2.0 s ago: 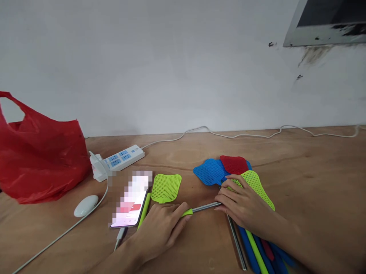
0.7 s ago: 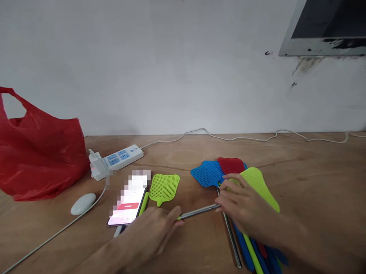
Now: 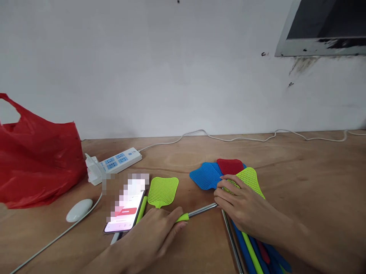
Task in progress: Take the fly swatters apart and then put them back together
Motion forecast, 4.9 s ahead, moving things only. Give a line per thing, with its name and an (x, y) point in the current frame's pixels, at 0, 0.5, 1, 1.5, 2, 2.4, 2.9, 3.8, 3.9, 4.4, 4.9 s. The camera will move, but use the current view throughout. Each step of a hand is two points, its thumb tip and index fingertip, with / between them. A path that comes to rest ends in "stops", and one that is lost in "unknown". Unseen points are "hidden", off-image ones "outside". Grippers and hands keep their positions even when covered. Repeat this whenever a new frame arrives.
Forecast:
lime green fly swatter: (216, 205) (211, 186) (216, 181) (222, 181) (218, 180) (220, 180) stops
lime green handle grip: (142, 209) (142, 209) (142, 209) (142, 209) (142, 209) (142, 209) (142, 209) (142, 205) (142, 209) (149, 227) (157, 245)
left hand: (183, 221)/(177, 231) (183, 210)/(178, 223) (182, 219)/(178, 233) (184, 224)/(177, 234) (183, 226)/(176, 237) (183, 229)/(176, 238) (178, 214)/(174, 225) (166, 211)/(166, 217) (174, 214)/(174, 226) (176, 216)/(172, 228) (170, 216)/(166, 223)
right hand: (224, 201)/(219, 207) (228, 185)/(214, 184) (226, 178)/(217, 181) (242, 192)/(241, 204) (229, 193)/(223, 189) (229, 189)/(224, 187) (219, 207)/(216, 202) (217, 207)/(218, 210) (217, 207)/(217, 210) (223, 209)/(218, 210) (221, 211)/(219, 214)

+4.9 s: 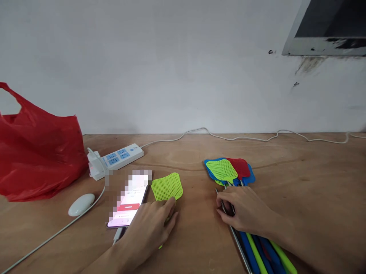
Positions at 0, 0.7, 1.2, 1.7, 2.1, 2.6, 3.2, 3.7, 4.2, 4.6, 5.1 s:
lime green swatter head: (167, 187) (167, 187) (167, 187) (167, 187) (169, 188) (179, 194) (180, 197) (180, 199) (181, 201) (182, 201) (184, 196)
lime green handle grip: (162, 241) (187, 219) (186, 221) (193, 224) (218, 206) (215, 203) (221, 227) (226, 230) (228, 235) (259, 247) (303, 256)
telescopic metal rod: (236, 237) (226, 199) (218, 206) (219, 207) (238, 178) (240, 176) (235, 186) (240, 192) (250, 194) (260, 198) hidden
left hand: (173, 212)/(169, 219) (189, 221)/(188, 221) (191, 222)/(190, 224) (192, 220)/(194, 227) (180, 204)/(175, 189) (181, 209)/(179, 188) (182, 213)/(179, 190) (180, 214)/(176, 194) (181, 217)/(175, 195) (184, 218)/(181, 187) (187, 211)/(181, 184)
right hand: (224, 209)/(222, 211) (231, 176)/(229, 176) (220, 197)/(221, 196) (221, 206)/(221, 202) (240, 170)/(236, 171) (241, 170)/(243, 172) (235, 176)/(245, 181) (233, 177)/(230, 178) (232, 177)/(229, 179) (233, 175)/(227, 180) (228, 207)/(217, 217)

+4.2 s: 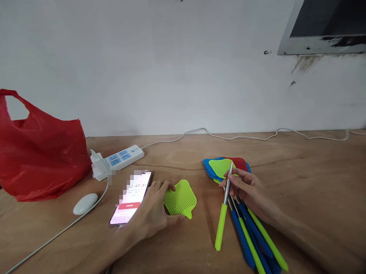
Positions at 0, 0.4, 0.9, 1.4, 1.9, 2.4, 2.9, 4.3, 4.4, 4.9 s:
lime green swatter head: (180, 199) (181, 199) (182, 194) (181, 193) (177, 193) (182, 196) (223, 151) (228, 189) (231, 196) (231, 177)
lime green handle grip: (221, 227) (247, 236) (286, 241) (277, 243) (277, 244) (282, 250) (239, 239) (168, 211) (170, 210) (179, 204)
telescopic metal rod: (228, 183) (232, 185) (232, 211) (216, 215) (216, 213) (216, 214) (231, 188) (196, 199) (199, 201) (199, 199)
left hand: (181, 215)/(175, 194) (183, 215)/(180, 185) (186, 208)/(180, 182) (189, 209)/(180, 185) (180, 194)/(172, 171) (183, 198)/(177, 171) (172, 187)/(174, 185) (180, 209)/(170, 222) (181, 210)/(173, 221) (185, 206)/(179, 212)
right hand: (228, 174)/(226, 177) (229, 172)/(224, 178) (223, 203)/(213, 214) (213, 217)/(219, 217) (213, 218)/(220, 214) (212, 225)/(220, 218) (227, 173)/(225, 181) (225, 195)/(212, 189) (221, 203)/(210, 195) (212, 200)/(218, 204)

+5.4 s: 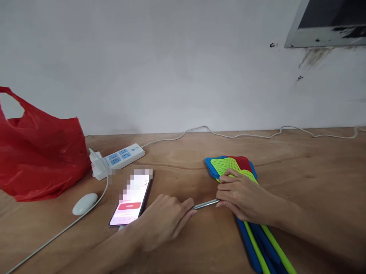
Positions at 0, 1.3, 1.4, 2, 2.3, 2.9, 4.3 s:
lime green swatter head: (240, 181) (235, 194) (235, 194) (235, 194) (236, 196) (236, 179) (201, 170)
lime green handle grip: hidden (173, 213) (174, 212) (172, 209) (174, 212) (176, 213) (221, 235)
telescopic metal rod: (206, 204) (201, 205) (202, 205) (199, 201) (200, 204) (198, 203) (210, 199)
left hand: (194, 211)/(185, 219) (183, 213)/(174, 225) (184, 213)/(175, 225) (182, 209)/(173, 224) (183, 212)/(174, 227) (188, 212)/(181, 226) (188, 223)/(186, 228)
right hand: (218, 199)/(225, 205) (219, 203)/(218, 197) (221, 204)/(223, 205) (238, 210)/(214, 180) (239, 210)/(214, 179) (213, 196)/(205, 195) (216, 211)/(206, 200)

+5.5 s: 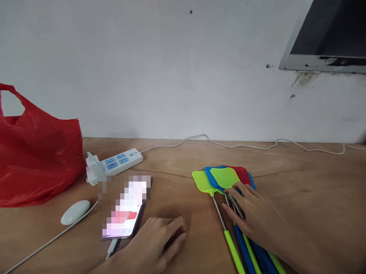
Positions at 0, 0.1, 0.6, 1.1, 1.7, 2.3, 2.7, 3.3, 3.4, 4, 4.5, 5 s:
blue fly swatter: (252, 183) (252, 183) (247, 184) (254, 187) (238, 177) (230, 180) (225, 175) (214, 179) (215, 180) (221, 193) (227, 194) (230, 190)
blue handle grip: hidden hidden (272, 256) (277, 255) (274, 247) (244, 247) (211, 239) (186, 228) (183, 228) (174, 224) stops
dark green fly swatter: hidden hidden hidden (284, 260) (225, 181) (223, 181) (230, 181) stops
left hand: (184, 235)/(182, 244) (184, 234)/(181, 243) (185, 234)/(182, 242) (183, 235)/(182, 243) (184, 235)/(181, 244) (183, 236)/(181, 245) (187, 233)/(180, 245) (189, 237)/(180, 245) (188, 235)/(179, 246) (181, 226)/(175, 236) (182, 224)/(173, 238) (176, 226)/(168, 239)
right hand: (227, 203)/(224, 199) (241, 199)/(236, 195) (251, 206)/(245, 201) (256, 205)/(252, 200) (243, 192)/(238, 193) (230, 194)/(230, 197) (220, 189)/(222, 188) (221, 218)/(209, 185) (221, 219)/(208, 187) (227, 197)/(218, 194) (210, 206)/(213, 209) (211, 203)/(215, 209)

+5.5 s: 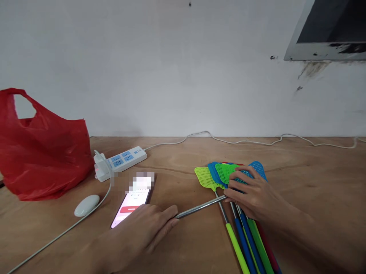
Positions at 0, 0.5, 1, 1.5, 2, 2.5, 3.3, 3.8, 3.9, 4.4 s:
blue fly swatter: (243, 183) (256, 188) (251, 190) (248, 187) (251, 185) (236, 192) (272, 176) (231, 176) (223, 173) (205, 194)
blue handle grip: (175, 219) (175, 221) (162, 224) (149, 227) (158, 224) (180, 219) (154, 209) (161, 206) (162, 204) (157, 226)
left hand: (175, 223)/(168, 232) (181, 225)/(180, 227) (165, 232)/(158, 244) (151, 230)/(149, 238) (164, 225)/(159, 237) (184, 222)/(179, 231) (156, 211)/(160, 219) (163, 205)/(154, 214) (162, 205)/(155, 209) (170, 192)/(166, 171)
right hand: (228, 194)/(228, 197) (236, 200)/(228, 198) (231, 200)/(228, 205) (232, 200)/(233, 199) (240, 197)/(234, 204) (217, 204)/(217, 209) (242, 187)/(230, 190) (235, 197)/(224, 197) (234, 194)/(224, 196) (223, 206)/(217, 204)

